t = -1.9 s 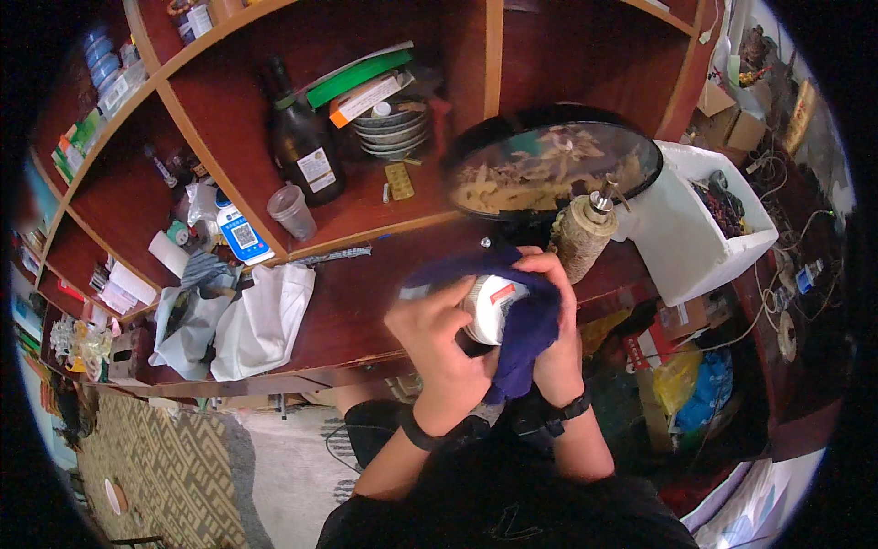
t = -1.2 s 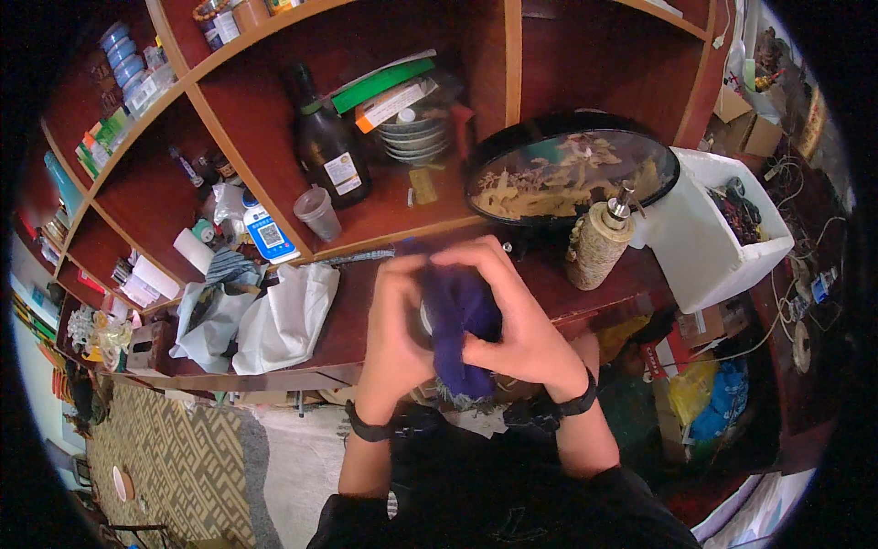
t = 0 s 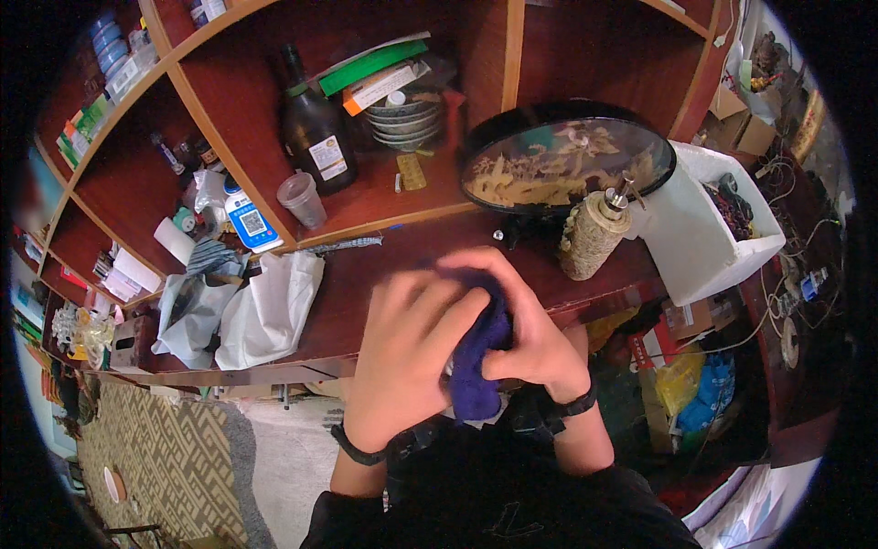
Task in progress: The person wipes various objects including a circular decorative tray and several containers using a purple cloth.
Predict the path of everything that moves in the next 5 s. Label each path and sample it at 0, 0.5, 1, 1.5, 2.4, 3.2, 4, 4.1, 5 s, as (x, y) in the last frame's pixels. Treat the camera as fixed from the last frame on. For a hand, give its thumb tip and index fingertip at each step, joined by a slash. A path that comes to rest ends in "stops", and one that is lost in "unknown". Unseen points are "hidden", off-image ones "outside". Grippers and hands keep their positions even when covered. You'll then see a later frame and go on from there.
jar with white lid: (454, 326) (460, 330) (466, 334) (451, 329) (387, 332) (425, 366) (453, 357) (456, 357) (490, 349)
purple cloth: (479, 350) (489, 361) (477, 375) (474, 373) (458, 372) (457, 368) (513, 353) (513, 358) (531, 341)
left hand: (478, 356)/(476, 297) (485, 338)/(478, 284) (461, 331)/(448, 285) (471, 341)/(433, 298) (456, 357)/(404, 344) (475, 371)/(401, 327) (480, 370)/(405, 323) (482, 369)/(408, 323) (503, 369)/(478, 297)
right hand: (474, 368)/(448, 262) (483, 363)/(492, 316) (479, 349)/(509, 326) (465, 353)/(487, 306) (445, 369)/(433, 315) (455, 381)/(430, 306) (507, 357)/(508, 326) (506, 359)/(508, 329) (536, 336)/(545, 311)

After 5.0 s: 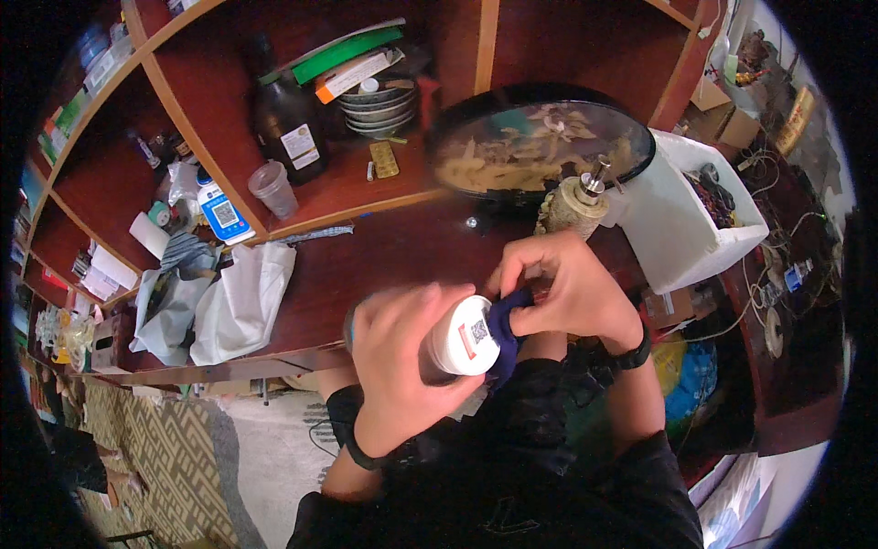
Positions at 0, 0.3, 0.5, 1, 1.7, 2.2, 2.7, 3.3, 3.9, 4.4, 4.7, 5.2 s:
jar with white lid: (461, 338) (451, 329) (446, 319) (417, 298) (428, 313) (389, 285) (360, 272) stops
purple cloth: (505, 329) (495, 312) (489, 297) (480, 270) (468, 300) (471, 289) (422, 319) (414, 319) stops
left hand: (477, 359)/(445, 283) (463, 352)/(437, 253) (458, 350)/(448, 232) (434, 329)/(392, 209) (450, 335)/(439, 234) (423, 312)/(363, 233) (390, 284)/(341, 217) (384, 287)/(336, 218) (383, 288)/(339, 220) (388, 288)/(339, 220) (386, 291)/(338, 220) (380, 299)/(337, 218)
right hand: (509, 324)/(518, 299) (500, 298)/(511, 278) (494, 287)/(502, 261) (490, 238)/(505, 223) (464, 277)/(470, 253) (481, 244)/(495, 239) (419, 277)/(414, 261) (407, 281)/(404, 264) (408, 279)/(405, 262) (409, 277)/(409, 262) (402, 278)/(403, 264) (388, 276)/(386, 199)

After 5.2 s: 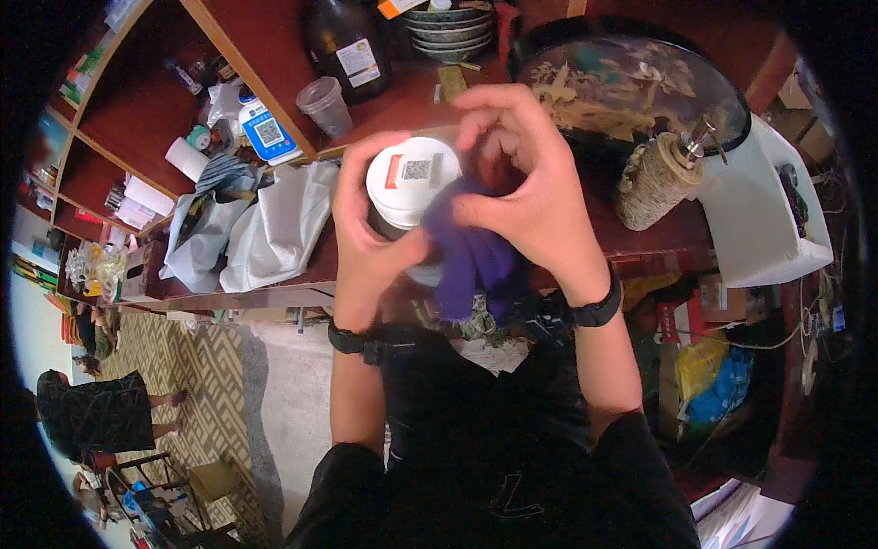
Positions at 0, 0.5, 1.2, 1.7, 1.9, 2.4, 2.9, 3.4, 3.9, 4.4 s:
purple cloth: (473, 254) (467, 277) (458, 256) (462, 289) (462, 289) (449, 271) (443, 282) (444, 293) (448, 288) (453, 289)
left hand: (440, 232)/(395, 134) (421, 242)/(402, 137) (420, 247)/(402, 146) (411, 243)/(394, 143) (409, 244)/(395, 143) (409, 244)/(394, 145) (418, 250)/(406, 146) (410, 247)/(396, 144) (426, 249)/(402, 151) (431, 247)/(404, 147)
right hand: (451, 207)/(458, 115) (451, 234)/(417, 123) (449, 214)/(423, 146) (444, 260)/(424, 145) (436, 246)/(427, 141) (435, 230)/(428, 147) (436, 238)/(436, 151) (429, 242)/(439, 151) (442, 248)/(440, 150) (446, 229)/(445, 149)

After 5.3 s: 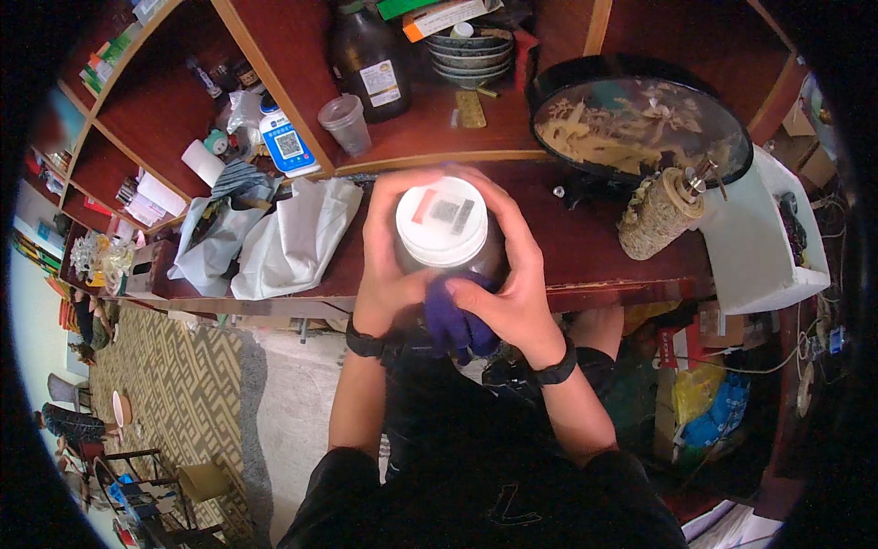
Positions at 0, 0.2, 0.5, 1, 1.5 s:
left hand: (458, 273)/(424, 174) (447, 273)/(424, 173) (439, 268)/(425, 174) (449, 272)/(423, 174) (447, 271)/(425, 175)
right hand: (441, 285)/(466, 179) (452, 275)/(469, 179) (454, 258)/(466, 179) (436, 287)/(467, 180) (447, 267)/(470, 181)

